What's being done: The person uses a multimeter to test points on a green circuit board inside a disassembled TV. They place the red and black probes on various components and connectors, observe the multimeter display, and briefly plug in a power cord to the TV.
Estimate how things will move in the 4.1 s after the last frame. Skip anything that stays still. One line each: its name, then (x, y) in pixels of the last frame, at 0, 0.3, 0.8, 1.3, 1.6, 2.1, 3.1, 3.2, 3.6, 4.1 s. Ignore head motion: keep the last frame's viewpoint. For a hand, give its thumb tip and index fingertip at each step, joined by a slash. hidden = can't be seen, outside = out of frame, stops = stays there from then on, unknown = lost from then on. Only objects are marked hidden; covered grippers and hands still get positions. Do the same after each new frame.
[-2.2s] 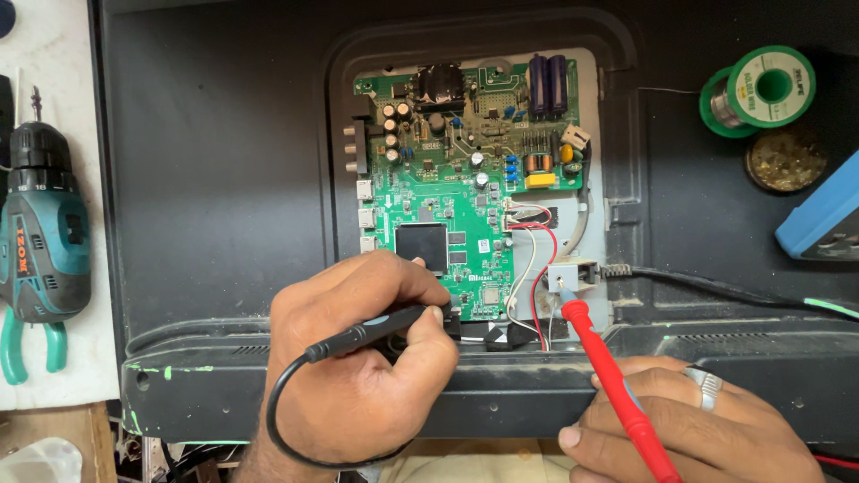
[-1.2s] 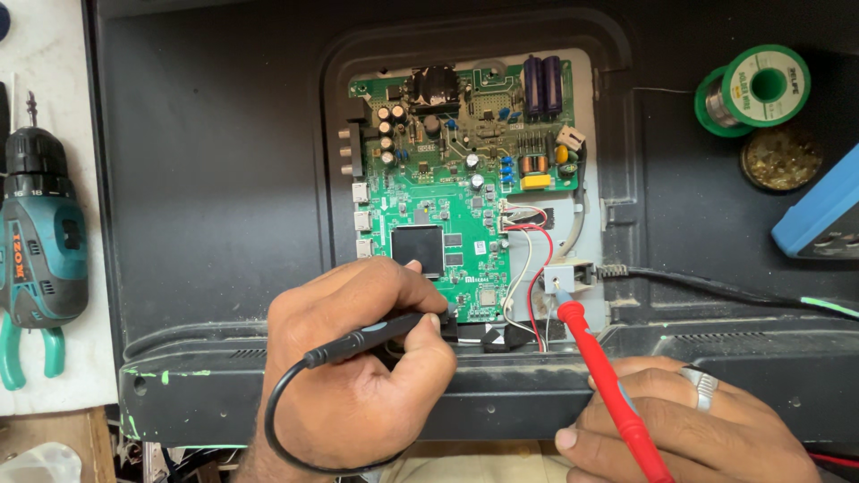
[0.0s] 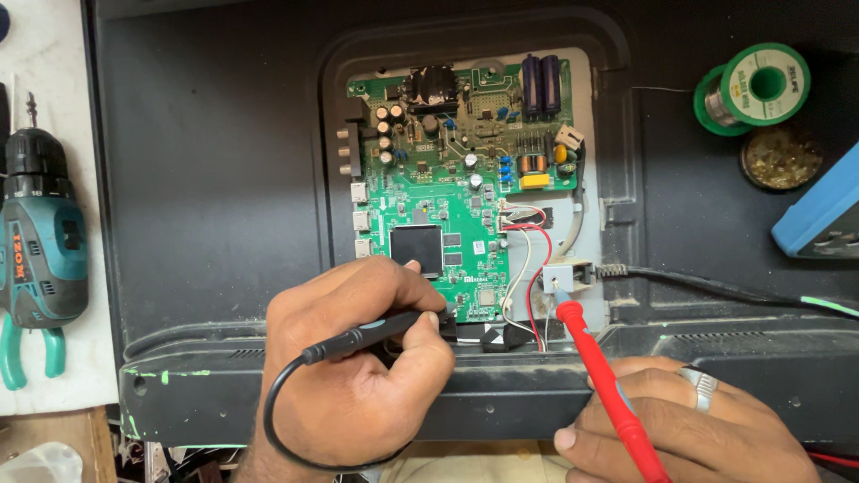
black multimeter probe: (370, 331) (371, 332) (367, 335) (370, 332) (370, 331) (368, 332) (362, 333) (360, 337) (368, 343) (354, 400)
left hand: (419, 317)/(421, 308) (421, 318)/(428, 306) (424, 325)/(428, 311) (421, 317)/(426, 299) (421, 318)/(426, 301) (419, 318)/(424, 301) (420, 322)/(421, 304) (419, 329)/(423, 315) (422, 334)/(424, 323) (414, 346)/(418, 298)

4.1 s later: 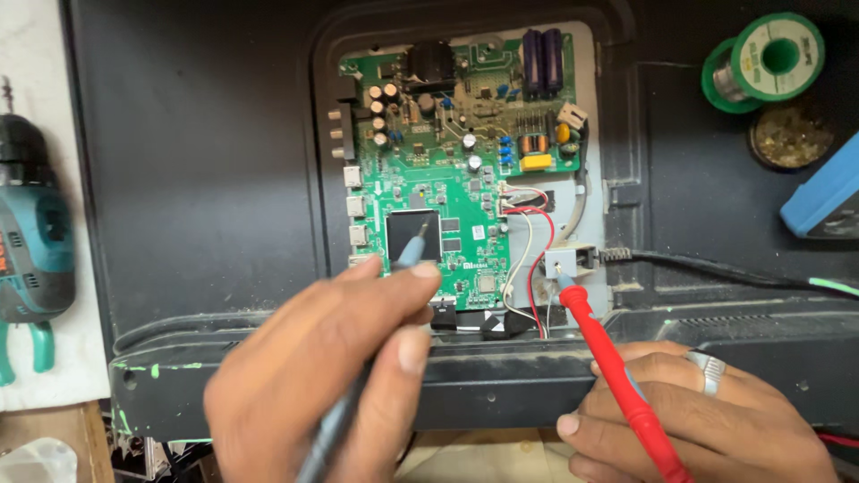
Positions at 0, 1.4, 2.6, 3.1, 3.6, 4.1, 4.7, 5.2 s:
black multimeter probe: (352, 389) (446, 389) (437, 402) (433, 404) stops
left hand: (413, 333)/(416, 283) (465, 394)/(465, 367) (459, 347)/(463, 332) (458, 347)/(460, 334) (459, 343)/(459, 326) stops
right hand: (568, 459)/(565, 428) (705, 358)/(731, 341) (685, 294)/(711, 286) (682, 297)/(710, 285) (681, 297)/(708, 289) stops

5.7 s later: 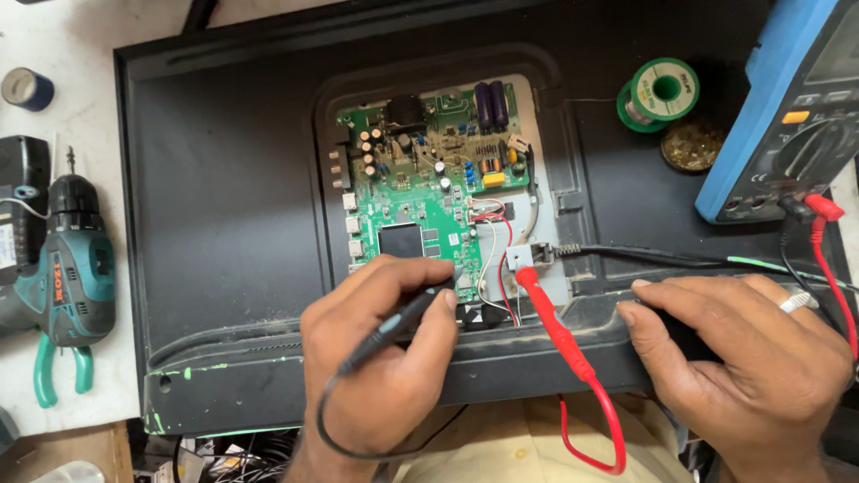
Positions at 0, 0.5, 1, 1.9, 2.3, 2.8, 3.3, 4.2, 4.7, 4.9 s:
black multimeter probe: (400, 321) (391, 297) (391, 295) (391, 295) (402, 301) (420, 315) stops
left hand: (441, 292)/(439, 266) (434, 276)/(427, 257) (433, 273)/(427, 255) (435, 271)/(428, 253) (438, 281)/(433, 259) (452, 291)/(445, 270) stops

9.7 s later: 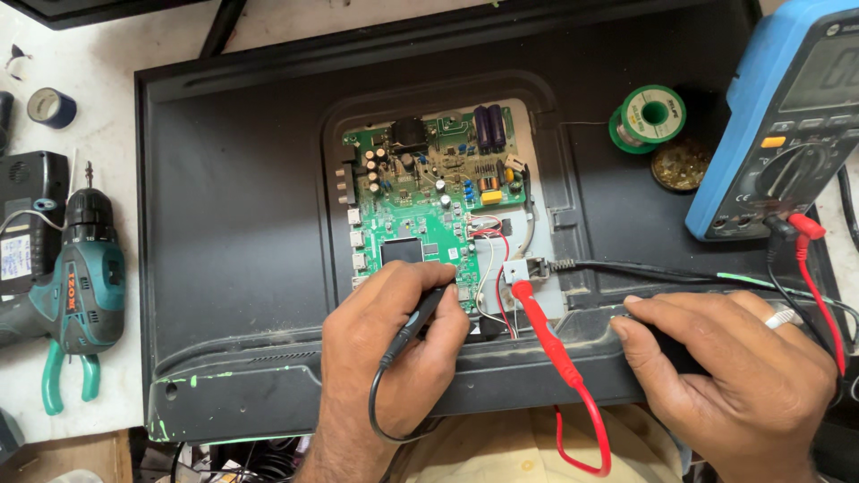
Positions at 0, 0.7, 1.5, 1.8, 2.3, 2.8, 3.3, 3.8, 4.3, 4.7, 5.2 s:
black multimeter probe: (417, 319) (419, 320) (371, 298) (365, 299) (368, 294) (370, 294) (372, 299) (373, 299) (338, 293) stops
left hand: (448, 296)/(446, 274) (448, 296)/(446, 271) (392, 281)/(387, 251) (388, 274)/(381, 248) (391, 273)/(384, 245) (390, 273)/(385, 245) (399, 279)/(396, 248) (396, 278)/(393, 251) (364, 267)/(356, 248) stops

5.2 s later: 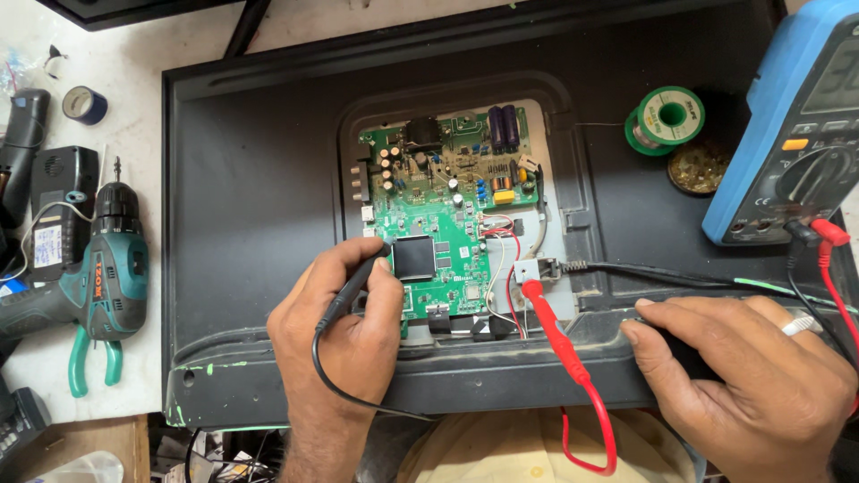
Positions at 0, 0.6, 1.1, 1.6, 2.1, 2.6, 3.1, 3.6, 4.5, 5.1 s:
black multimeter probe: (352, 287) (344, 291) (349, 289) (349, 288) (347, 290) (322, 299) (336, 332) (324, 316) (334, 316) (332, 316)
left hand: (378, 264)/(369, 243) (373, 264)/(363, 249) (375, 265)/(369, 247) (375, 265)/(370, 247) (375, 266)/(369, 249) (356, 271)/(350, 252) (364, 299)/(355, 282) (368, 299)/(363, 288) stops

